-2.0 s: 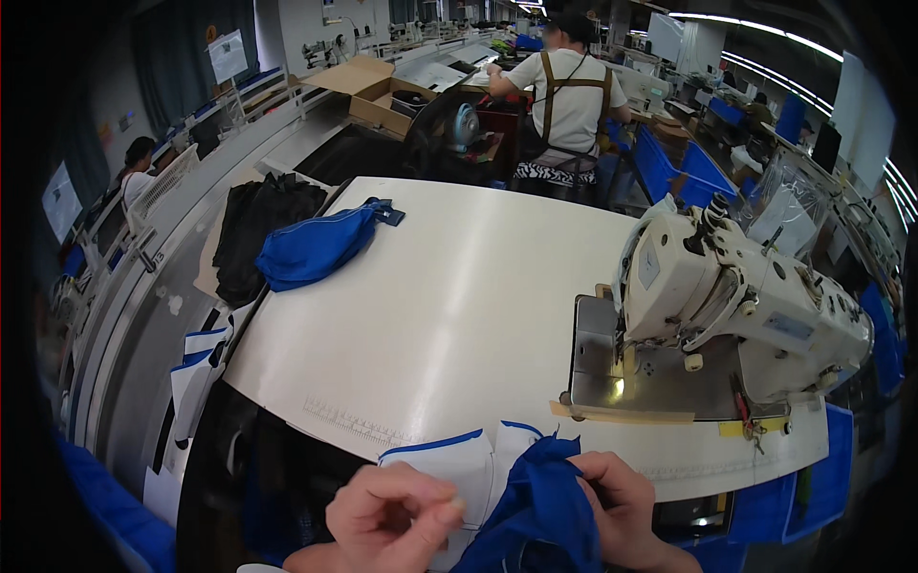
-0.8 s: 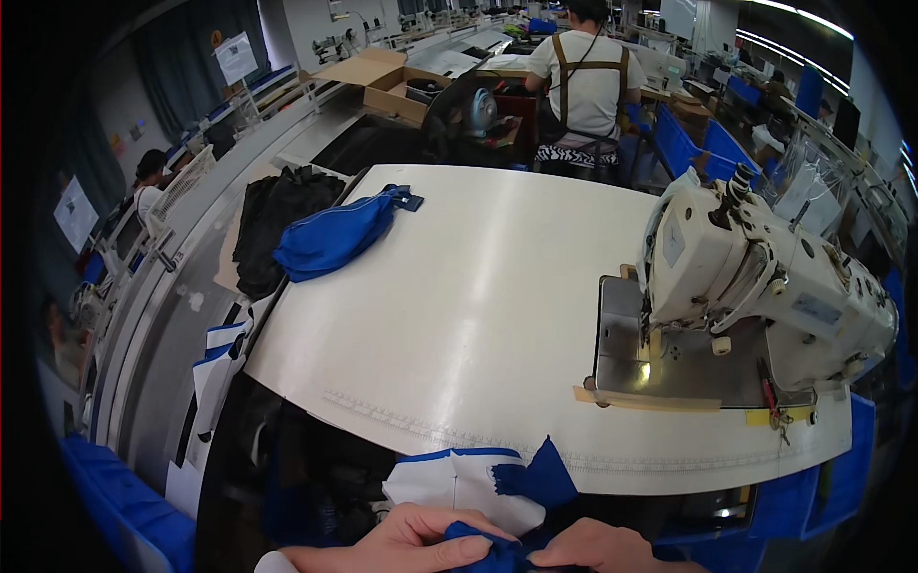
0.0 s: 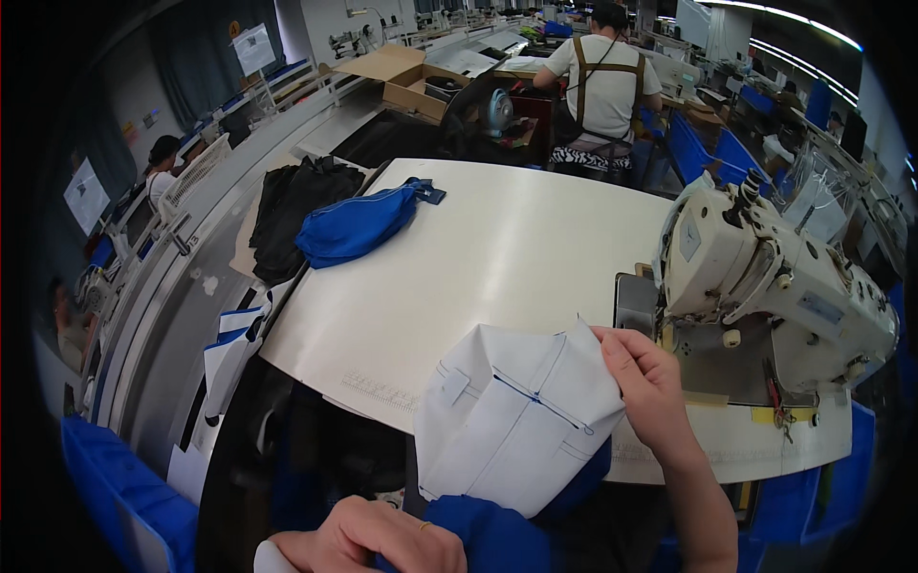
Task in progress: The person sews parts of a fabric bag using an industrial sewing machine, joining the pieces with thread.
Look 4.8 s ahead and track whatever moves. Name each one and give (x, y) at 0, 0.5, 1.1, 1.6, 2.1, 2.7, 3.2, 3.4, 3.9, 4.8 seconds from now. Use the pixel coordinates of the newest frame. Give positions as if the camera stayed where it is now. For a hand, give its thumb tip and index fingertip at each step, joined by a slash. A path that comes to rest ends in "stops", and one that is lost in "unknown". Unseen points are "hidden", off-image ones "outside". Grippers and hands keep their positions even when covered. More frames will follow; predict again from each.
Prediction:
blue fabric bag with white lining panel: (509, 451) (479, 469) (486, 494) (525, 479) (438, 360) (544, 346) (569, 341) (566, 341) (568, 327) (562, 357)
left hand: outside (476, 501)/(506, 485) (511, 454)/(513, 435) (525, 500)/(515, 445) (552, 302)/(554, 261) (607, 391)/(626, 367) (624, 390)/(637, 364) (619, 380)/(628, 363) (626, 384)/(639, 362) (615, 375)/(638, 356)
right hand: (598, 351)/(588, 334) (541, 413)/(541, 390) (547, 472)/(539, 446) (602, 504)/(584, 492) (529, 341)/(509, 344) (642, 357)/(627, 378) (658, 404)/(654, 386) (656, 414)/(641, 389) stops

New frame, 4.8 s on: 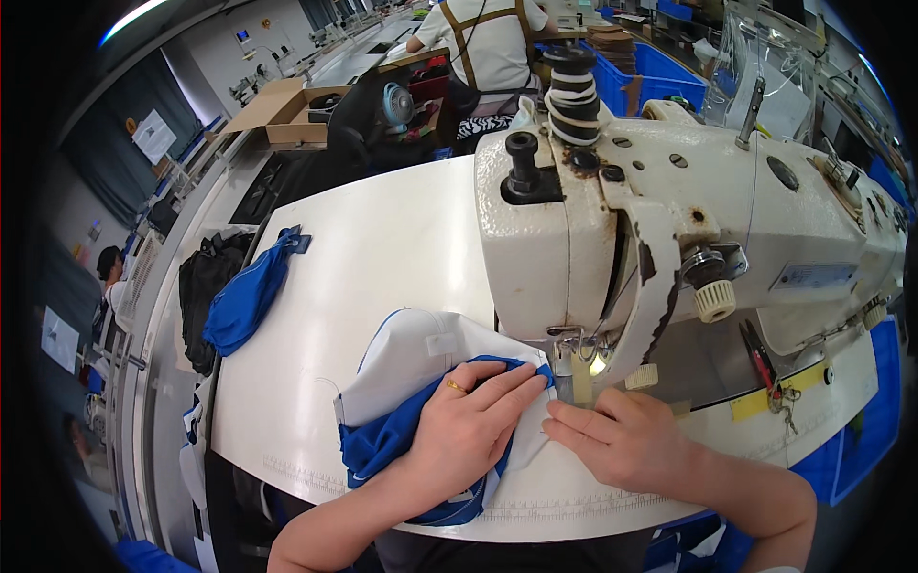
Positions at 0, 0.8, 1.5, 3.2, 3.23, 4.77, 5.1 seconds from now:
blue fabric bag with white lining panel: (433, 408) (428, 407) (437, 392) (432, 370) (433, 370) (434, 354) (452, 421)
left hand: (514, 411)/(537, 383) (506, 421)/(536, 391) (524, 409)/(548, 386) (530, 391)/(547, 375) (531, 391)/(548, 375) (547, 357)/(539, 322) (460, 408)/(450, 382)
right hand: (586, 445)/(560, 425) (585, 447)/(560, 425) (599, 414)/(577, 382) (590, 405)/(582, 389) (591, 407)/(580, 386) (597, 399)/(573, 383) (557, 473)/(560, 408)

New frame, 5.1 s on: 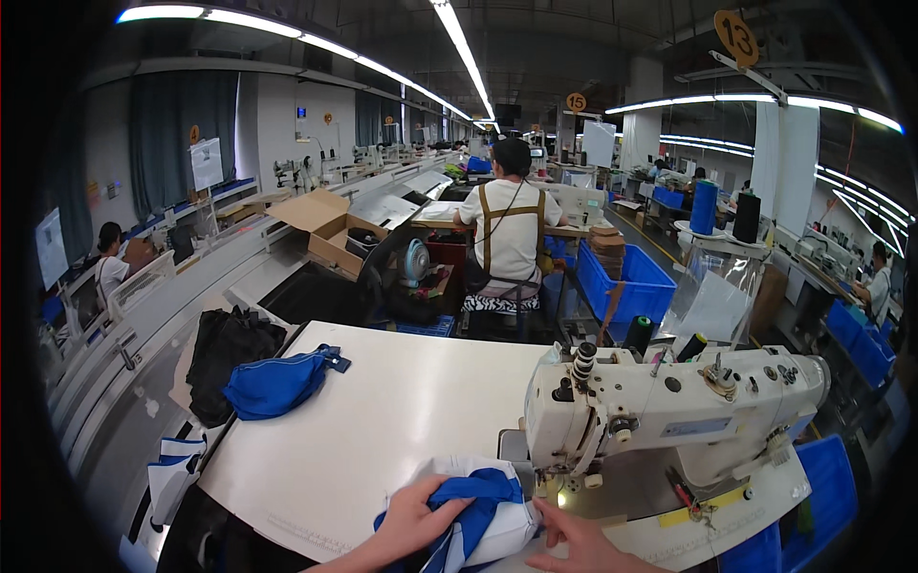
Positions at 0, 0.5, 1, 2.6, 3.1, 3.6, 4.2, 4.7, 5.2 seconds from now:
blue fabric bag with white lining panel: (466, 513) outside hidden hidden hidden hidden hidden hidden hidden
left hand: (476, 504)/(467, 489) outside outside outside outside outside outside outside outside
right hand: (535, 553)/(539, 513) outside unknown

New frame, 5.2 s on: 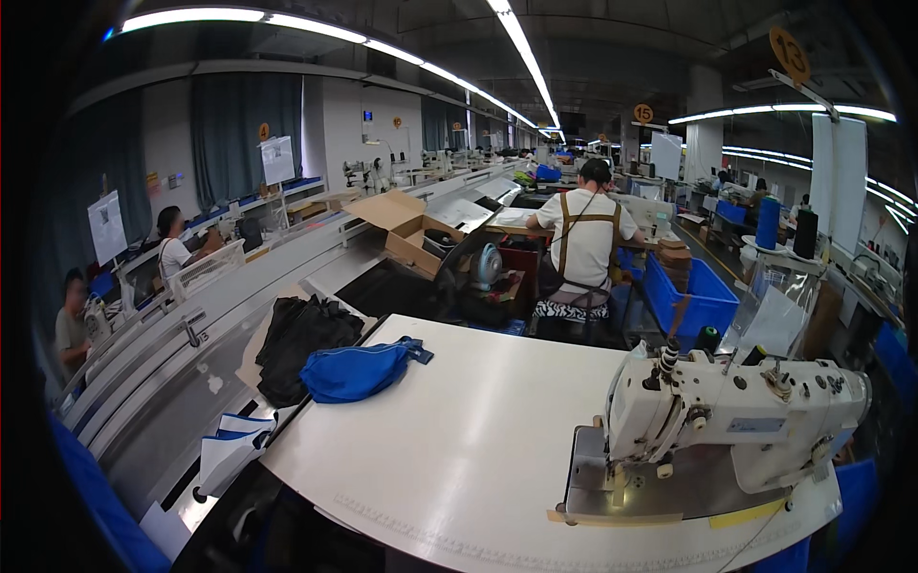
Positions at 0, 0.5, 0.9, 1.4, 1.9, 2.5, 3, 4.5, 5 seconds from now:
red and black thread snips: hidden hidden hidden hidden outside outside outside (706, 534) (706, 534)

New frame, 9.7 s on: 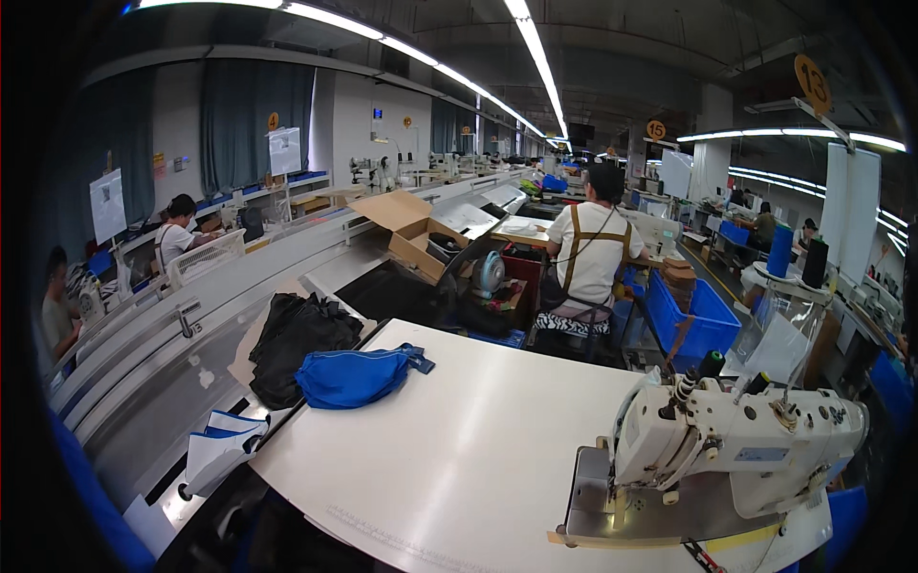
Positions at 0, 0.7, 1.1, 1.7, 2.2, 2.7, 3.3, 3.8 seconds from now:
white fabric panel with blue edging: (222, 450) (222, 450) (222, 450) (222, 450) (222, 450) (222, 450) (225, 442) (287, 430)
left hand: outside outside/(402, 567) (415, 545)/(415, 541) (389, 390)/(380, 372) (386, 395)/(374, 381) (408, 509)/(432, 504) (242, 454)/(236, 443) (261, 433)/(269, 415)

